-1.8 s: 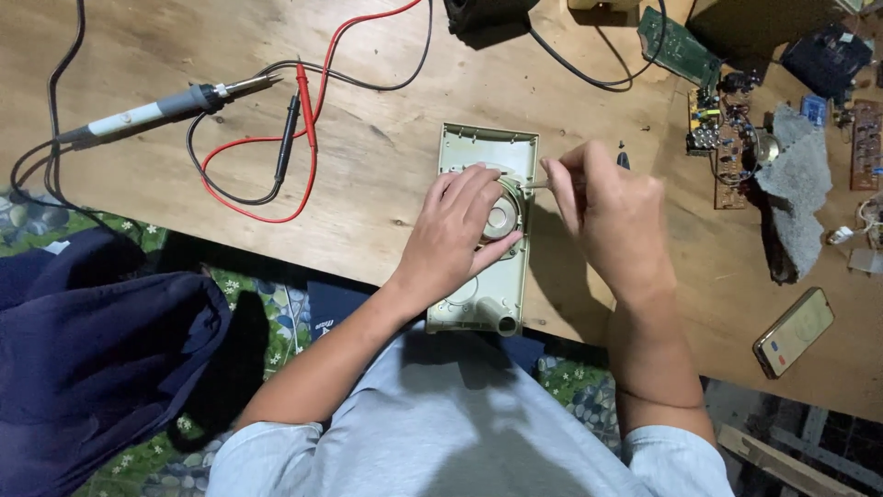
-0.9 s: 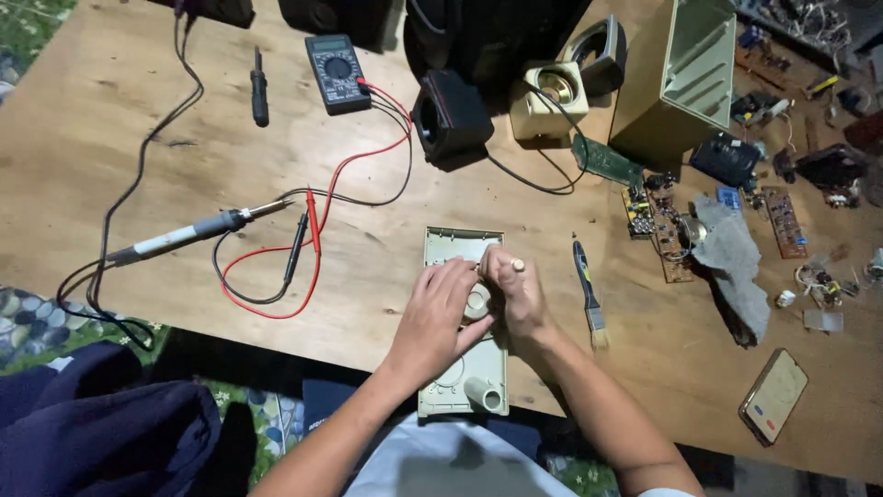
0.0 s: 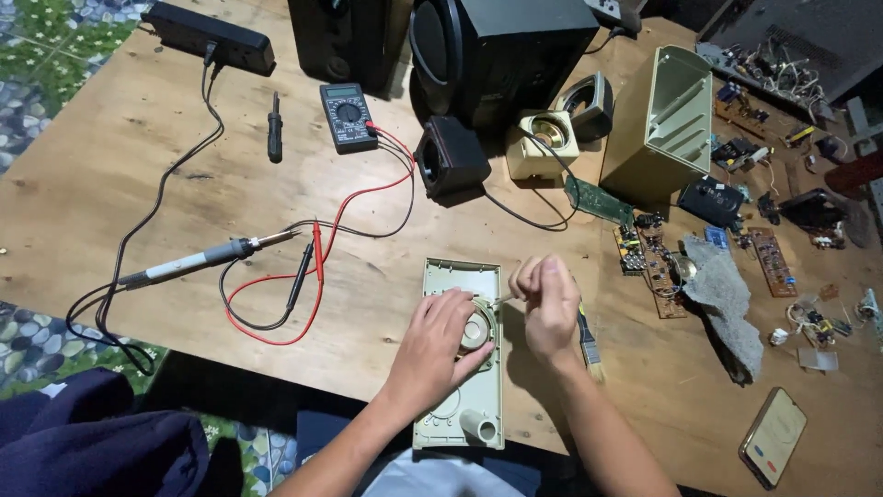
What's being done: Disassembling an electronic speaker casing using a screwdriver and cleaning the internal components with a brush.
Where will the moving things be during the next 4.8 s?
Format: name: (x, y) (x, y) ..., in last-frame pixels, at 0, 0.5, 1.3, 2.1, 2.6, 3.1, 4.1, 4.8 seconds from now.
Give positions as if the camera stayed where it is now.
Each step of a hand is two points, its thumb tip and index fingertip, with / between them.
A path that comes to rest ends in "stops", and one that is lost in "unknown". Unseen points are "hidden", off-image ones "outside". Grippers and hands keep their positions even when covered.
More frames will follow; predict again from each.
right hand: (551, 263)/(538, 291) (535, 258)/(520, 289) (518, 249)/(509, 286) (521, 259)/(516, 296) (509, 280)/(529, 280) (510, 287)/(530, 291) (511, 288)/(524, 297) (525, 310)/(530, 312)

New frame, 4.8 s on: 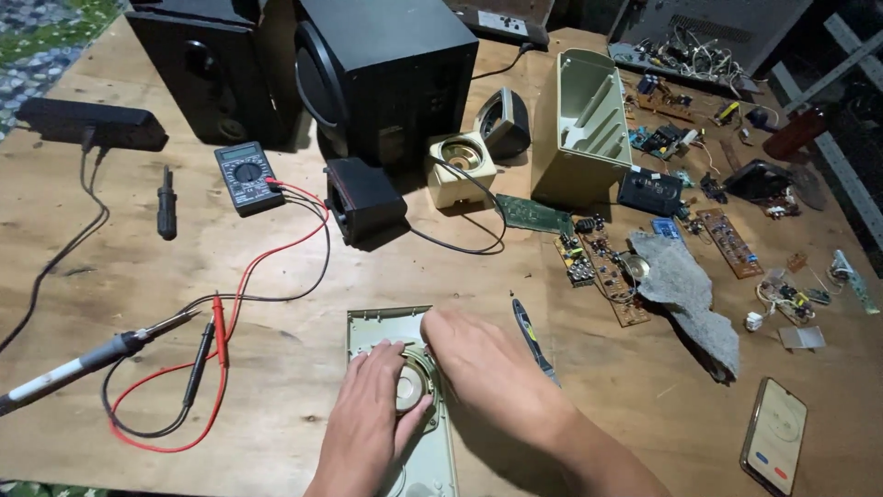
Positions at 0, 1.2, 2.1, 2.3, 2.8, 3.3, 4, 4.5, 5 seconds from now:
beige plastic speaker panel with driver: (400, 411) (406, 423) (398, 423) (400, 427) (401, 432) (397, 428) stops
left hand: (431, 399)/(405, 351) (432, 396)/(407, 354) (429, 400)/(397, 355) (433, 400)/(401, 369) (431, 403)/(399, 371) (458, 446)/(401, 363) (445, 422)/(404, 371) stops
right hand: (443, 358)/(448, 361) (454, 350)/(452, 353) (427, 345)/(444, 348) (443, 352)/(444, 355) (425, 347)/(451, 347) (431, 347)/(449, 344) (435, 360)/(439, 356) (427, 357)/(440, 352) (429, 355)/(444, 349)

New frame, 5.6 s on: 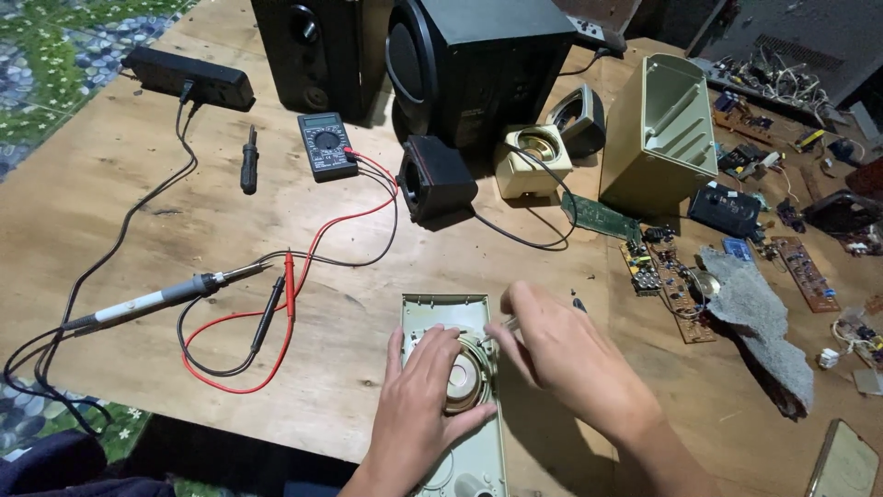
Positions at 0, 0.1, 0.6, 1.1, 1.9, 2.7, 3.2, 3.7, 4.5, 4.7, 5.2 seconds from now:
beige plastic speaker panel with driver: (453, 400) (452, 401) (453, 402) (450, 390) (449, 378) (455, 406) (455, 398) (451, 383) (456, 385) stops
slim clear-handled screwdriver: (508, 326) (503, 330) (499, 332) (492, 331) (496, 332) (499, 340) (494, 340) (496, 324) (503, 327) (504, 326) (503, 333)

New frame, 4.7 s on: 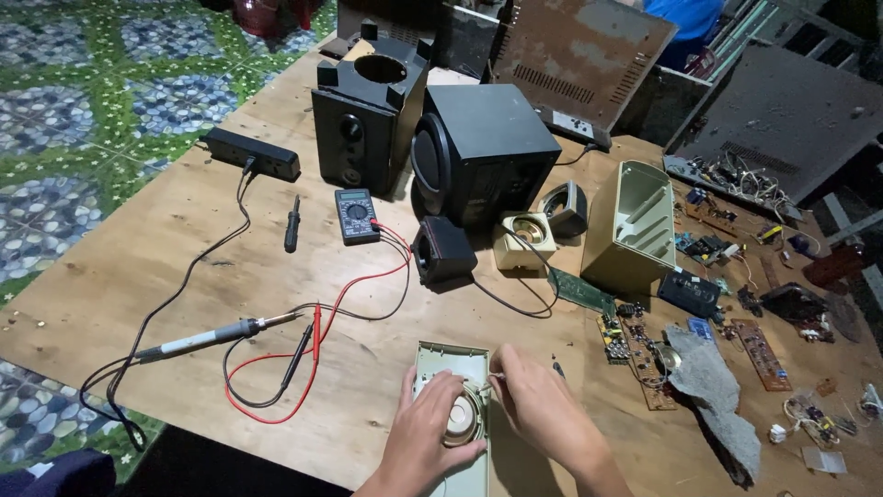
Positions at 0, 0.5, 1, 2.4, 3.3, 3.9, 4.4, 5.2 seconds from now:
slim clear-handled screwdriver: (493, 380) (491, 386) (491, 385) (493, 383) (492, 384) (513, 370) (495, 376) (491, 376)
left hand: (486, 444)/(464, 391) (486, 444)/(465, 391) (487, 445)/(465, 390) (485, 444)/(465, 388) (486, 443)/(465, 388) (481, 441)/(459, 394) (482, 439)/(460, 392) (478, 425)/(456, 388)
right hand: (491, 378)/(501, 381) (491, 375)/(505, 377) (494, 373)/(509, 376) (495, 383)/(502, 385) (490, 373)/(507, 379) (511, 370)/(518, 359) (494, 372)/(503, 366) (490, 372)/(499, 365)

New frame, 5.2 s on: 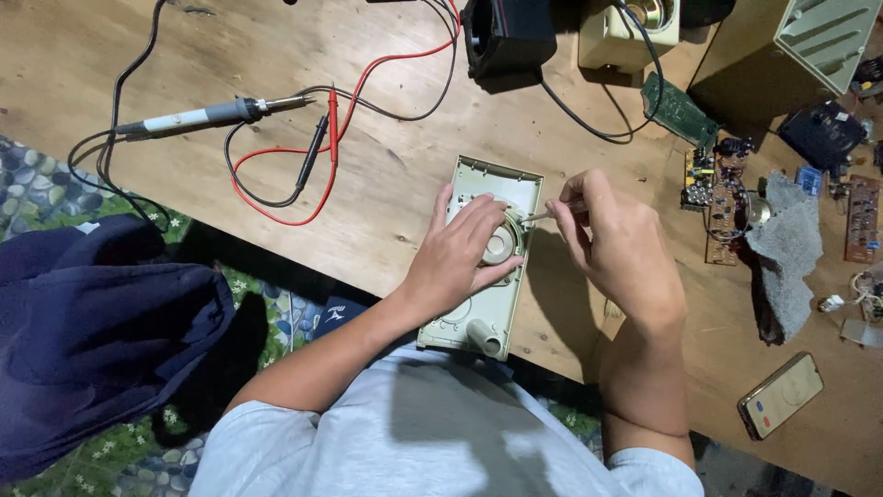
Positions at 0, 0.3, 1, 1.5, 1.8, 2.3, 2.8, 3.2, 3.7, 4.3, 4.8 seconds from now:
slim clear-handled screwdriver: (555, 214) (552, 215) (551, 216) (541, 226) (572, 232) (618, 240) (623, 237) (636, 227) (655, 214) (682, 194) (569, 267)
right hand: (554, 208)/(569, 202) (550, 208)/(566, 205) (552, 219)/(558, 210) (548, 241)/(549, 235) (569, 218)/(559, 206) (529, 227)/(526, 231) (523, 235)/(531, 228) (593, 206)/(594, 194) (633, 194)/(631, 188) (703, 173)/(691, 173) (576, 241)/(569, 237)

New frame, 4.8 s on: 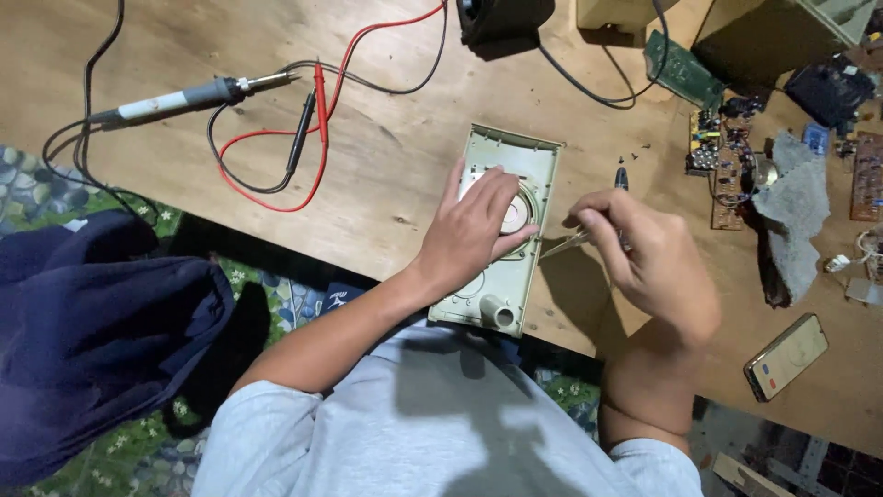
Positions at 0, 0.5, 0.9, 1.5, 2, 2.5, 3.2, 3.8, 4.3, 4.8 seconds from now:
beige plastic speaker panel with driver: (497, 231) (498, 196) (499, 195) (499, 195) (500, 194) (501, 194) (502, 194) (499, 194) (498, 197) (500, 203)
slim clear-handled screwdriver: (574, 240) (568, 219) (568, 214) (569, 214) (559, 214) (557, 212) (546, 218) (557, 214) stops
left hand: (541, 228)/(518, 186) (546, 191)/(518, 157) (545, 189)/(517, 155) (545, 187)/(516, 154) (548, 187)/(518, 155) stops
right hand: (581, 212)/(573, 208) (596, 193)/(583, 193) (596, 188)/(587, 187) (590, 192)/(585, 193) (561, 206)/(577, 214) (566, 206)/(574, 207) (532, 230)/(548, 233) (568, 218)/(574, 211) (570, 225)/(576, 212) (574, 227)/(578, 215)

